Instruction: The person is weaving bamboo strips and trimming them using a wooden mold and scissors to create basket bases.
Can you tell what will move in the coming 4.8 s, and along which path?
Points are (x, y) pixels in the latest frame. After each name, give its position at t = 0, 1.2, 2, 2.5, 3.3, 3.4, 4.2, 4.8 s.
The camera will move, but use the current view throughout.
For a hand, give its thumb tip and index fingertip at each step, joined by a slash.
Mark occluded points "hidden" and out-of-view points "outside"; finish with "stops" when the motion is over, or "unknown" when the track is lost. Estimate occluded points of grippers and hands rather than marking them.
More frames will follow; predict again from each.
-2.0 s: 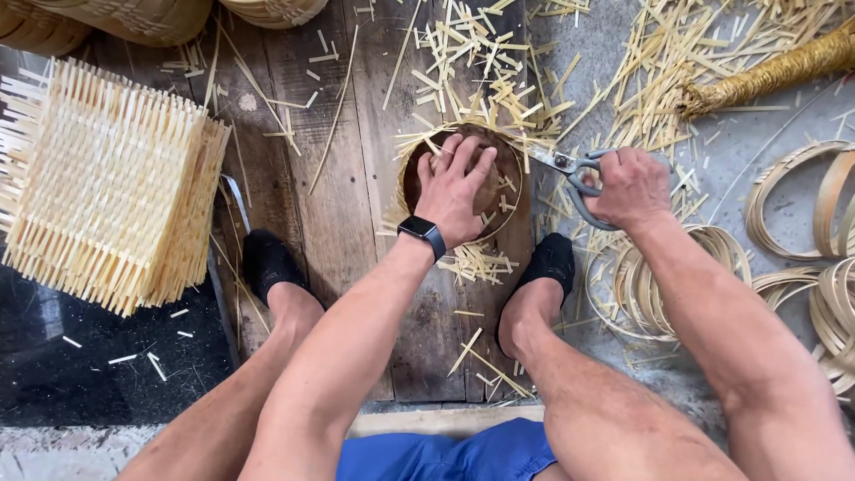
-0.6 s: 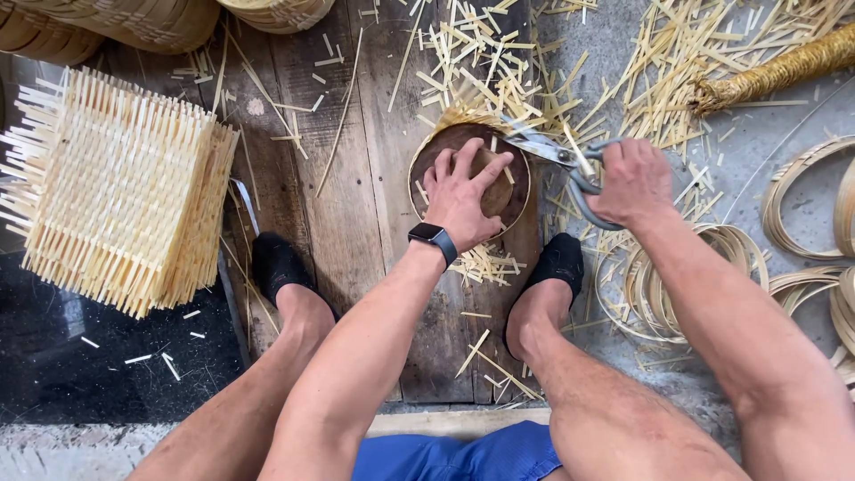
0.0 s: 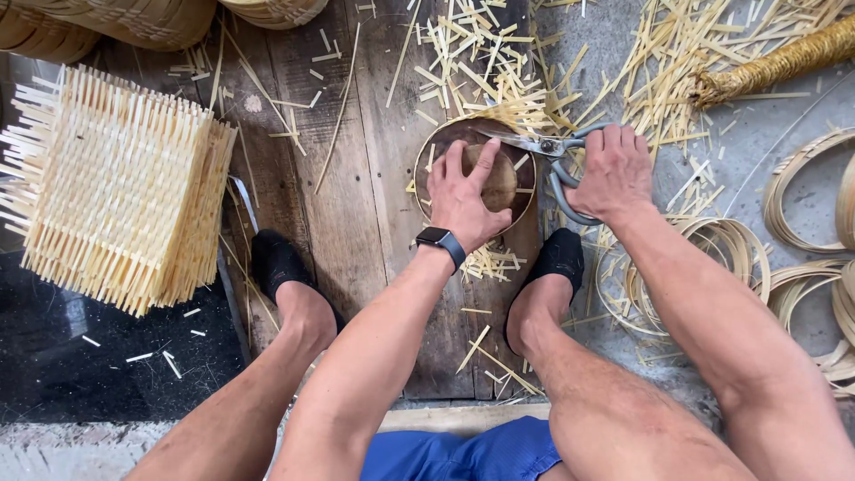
large metal scissors: (557, 151) (578, 150) (643, 111) stops
round wooden mold: (476, 178) (475, 179) (495, 191) (493, 187) (502, 169) (506, 172) (525, 174) (513, 193)
round woven basket base: (476, 178) (477, 178) (495, 184) (495, 183) (506, 168) (508, 171) (516, 157) (490, 185)
left hand: (506, 213)/(497, 139) (471, 236)/(510, 168) (508, 123)/(497, 123) (442, 168)/(433, 165) (467, 202)/(472, 200) (466, 202)/(472, 201) (484, 198)/(478, 166) (471, 145)/(474, 146)
right hand: (561, 169)/(599, 147) (592, 171)/(614, 167) (541, 167)/(545, 166) (546, 192)/(545, 193) (545, 194)/(538, 206) (545, 194)/(538, 205) (515, 201)/(556, 156) (514, 228)/(542, 173)

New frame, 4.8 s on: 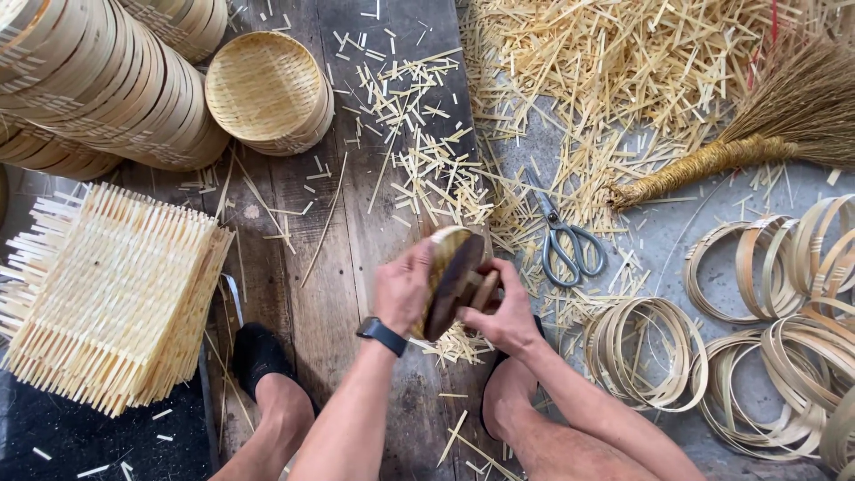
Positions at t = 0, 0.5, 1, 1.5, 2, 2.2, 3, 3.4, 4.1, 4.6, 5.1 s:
round wooden mold: (462, 283) (535, 266) (535, 270) (556, 273) (558, 275) (537, 270) (449, 258) (440, 254) hidden hidden hidden
round woven basket base: (438, 278) (412, 245) (415, 246) (258, 57) (253, 64) (267, 67) stops
woven bamboo mat: (114, 291) (114, 291) (114, 291) (114, 291) (114, 291) (114, 291) (129, 285) (139, 302) (442, 255) (442, 246) (437, 244)
left hand: (424, 246)/(427, 246) (364, 269)/(374, 264) (365, 283)/(385, 273) (282, 124)/(298, 112) (279, 128)/(288, 113) (359, 157)/(342, 123) (208, 309)/(166, 286) (159, 297)/(132, 267) (445, 313)/(438, 288) (390, 261)/(381, 255) (428, 297)/(428, 299)
right hand: (464, 313)/(485, 266) (551, 283)/(555, 256) (551, 285)/(556, 262) (573, 286)/(579, 262) (575, 288)/(581, 266) (562, 278)/(547, 252) (504, 275)/(494, 291) (505, 269)/(491, 282) (486, 259)/(489, 242) (486, 251)/(491, 239) (483, 248)/(492, 236)

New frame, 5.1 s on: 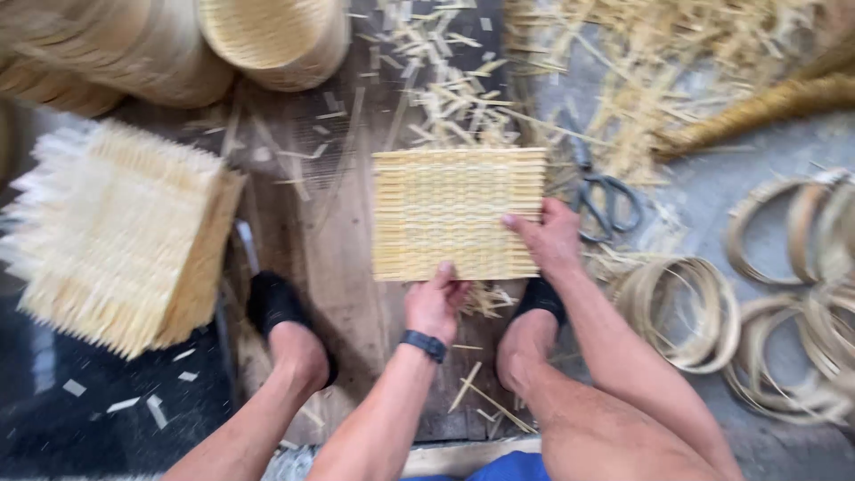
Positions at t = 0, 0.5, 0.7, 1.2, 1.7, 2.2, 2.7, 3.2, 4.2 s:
woven bamboo mat: (457, 214) (458, 215) (460, 215) (465, 236) stops
thin bamboo hoop: hidden hidden (827, 241) (678, 180) (557, 334) (546, 317) (511, 230) (479, 217) (466, 220)
left hand: (444, 268)/(445, 269) (447, 267)/(446, 267) (453, 277)/(453, 279) (525, 235)/(518, 209) (491, 224)/(500, 245) (452, 195)/(466, 267) (421, 169)/(416, 209) (374, 171)/(380, 211) (407, 219)/(402, 210)
right hand: (505, 219)/(515, 206) (775, 233)/(828, 235) (786, 251)/(805, 245) (611, 267)/(610, 252) (509, 263)/(507, 247) (495, 251)/(497, 236) (612, 131)/(571, 175) (573, 161)/(556, 205) (526, 213)/(528, 199)

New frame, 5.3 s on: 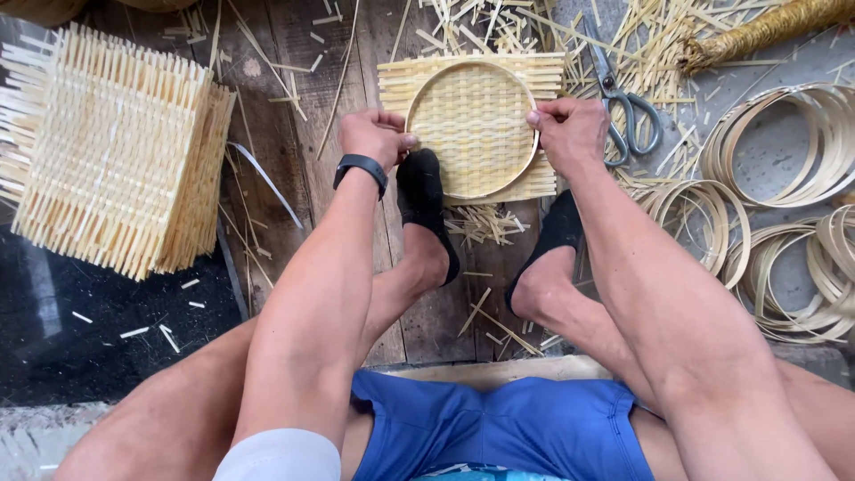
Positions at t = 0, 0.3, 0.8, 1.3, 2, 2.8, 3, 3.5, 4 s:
large metal scissors: (612, 94) (612, 94) (612, 94) (612, 94) (612, 94) (612, 94) (600, 91) (591, 124) (556, 139)
round wooden mold: hidden hidden hidden hidden hidden (491, 78) (467, 115) (477, 98) (479, 115)
woven bamboo mat: (470, 128) (470, 128) (470, 128) (479, 71) (478, 8) (607, 59) (535, 75) outside (553, 32)
thin bamboo hoop: (470, 130) (470, 125) (479, 117) (476, 124) (468, 126) (498, 90) (469, 115) (475, 96) (479, 118)
left hand: (413, 137)/(404, 132) (408, 137)/(402, 127) (468, 54)/(460, 38) (472, 48)/(472, 44) (459, 47)/(461, 52) (482, 121)/(494, 92) (462, 187)/(486, 161) (494, 146)/(496, 56) (516, 134)/(463, 75)
right hand: (532, 116)/(540, 106) (529, 110)/(537, 100) (474, 168)/(480, 195) (479, 184)/(475, 203) (480, 53)/(478, 51) (710, 133)/(714, 127) (603, 149)/(613, 136) (589, 162)/(597, 152) (548, 170)/(585, 156)

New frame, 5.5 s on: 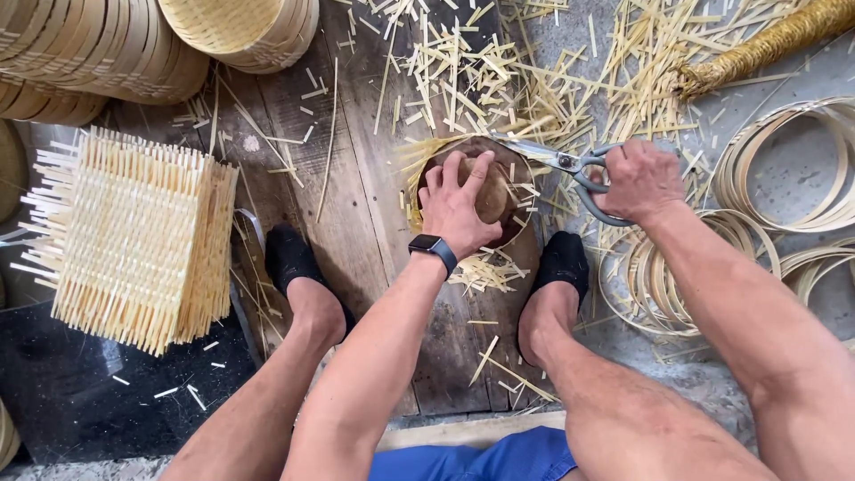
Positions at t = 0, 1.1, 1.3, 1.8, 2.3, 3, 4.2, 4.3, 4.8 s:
large metal scissors: (572, 166) (562, 173) (566, 173) (553, 168) (547, 173) (552, 172) (610, 126) stops
round wooden mold: (476, 191) (471, 200) (468, 202) (464, 198) (467, 197) (463, 201) (490, 208) (490, 210) (482, 208)
woven bamboo mat: (470, 191) (469, 196) (466, 199) (464, 198) (467, 197) (463, 201) (488, 205) (489, 207) (482, 208)
thin bamboo hoop: (473, 191) (470, 200) (466, 202) (464, 198) (467, 197) (463, 201) (488, 205) (489, 207) (482, 208)
left hand: (494, 231)/(490, 155) (491, 238)/(486, 160) (481, 239)/(496, 167) (499, 224)/(454, 157) (502, 231)/(467, 156) (474, 252)/(486, 173) (494, 143)/(483, 143) (498, 148)/(490, 146) (420, 164)/(412, 157)
right hand: (598, 176)/(617, 168) (582, 180)/(602, 169) (578, 185)/(610, 173) (555, 189)/(594, 159) (552, 197)/(589, 165) (571, 189)/(597, 175) (532, 189)/(535, 180) (533, 191)/(535, 189) (532, 204)/(546, 193)

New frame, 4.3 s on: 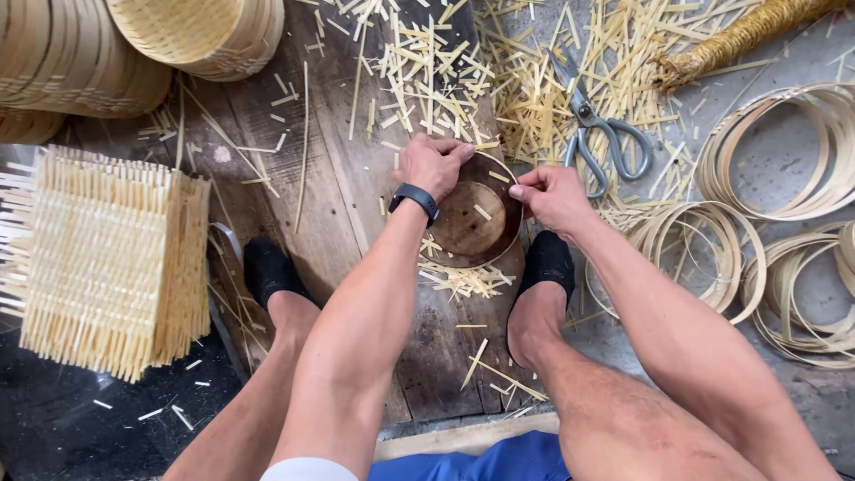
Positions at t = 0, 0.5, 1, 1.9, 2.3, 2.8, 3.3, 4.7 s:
round wooden mold: (470, 211) (461, 210) (461, 208) (466, 201) (472, 190) (480, 202) (564, 192) (559, 216)
woven bamboo mat: (469, 208) (461, 210) (460, 208) (447, 193) (453, 178) (461, 185) (423, 201) outside
thin bamboo hoop: (469, 208) (461, 210) (460, 208) (450, 195) (457, 177) (464, 188) (423, 201) outside
left hand: (474, 148)/(466, 146) (394, 169)/(386, 161) (405, 202)/(395, 200) (433, 214)/(418, 176) (439, 219)/(411, 190) (429, 202)/(429, 178) (358, 224)/(363, 215) (209, 68)/(212, 43)
right hand: (512, 189)/(515, 187) (512, 203)/(526, 190) (517, 210)/(518, 207) (450, 252)/(493, 163) (462, 218)/(497, 176) (479, 226)/(498, 190) (601, 202)/(567, 183) (582, 224)/(570, 194)

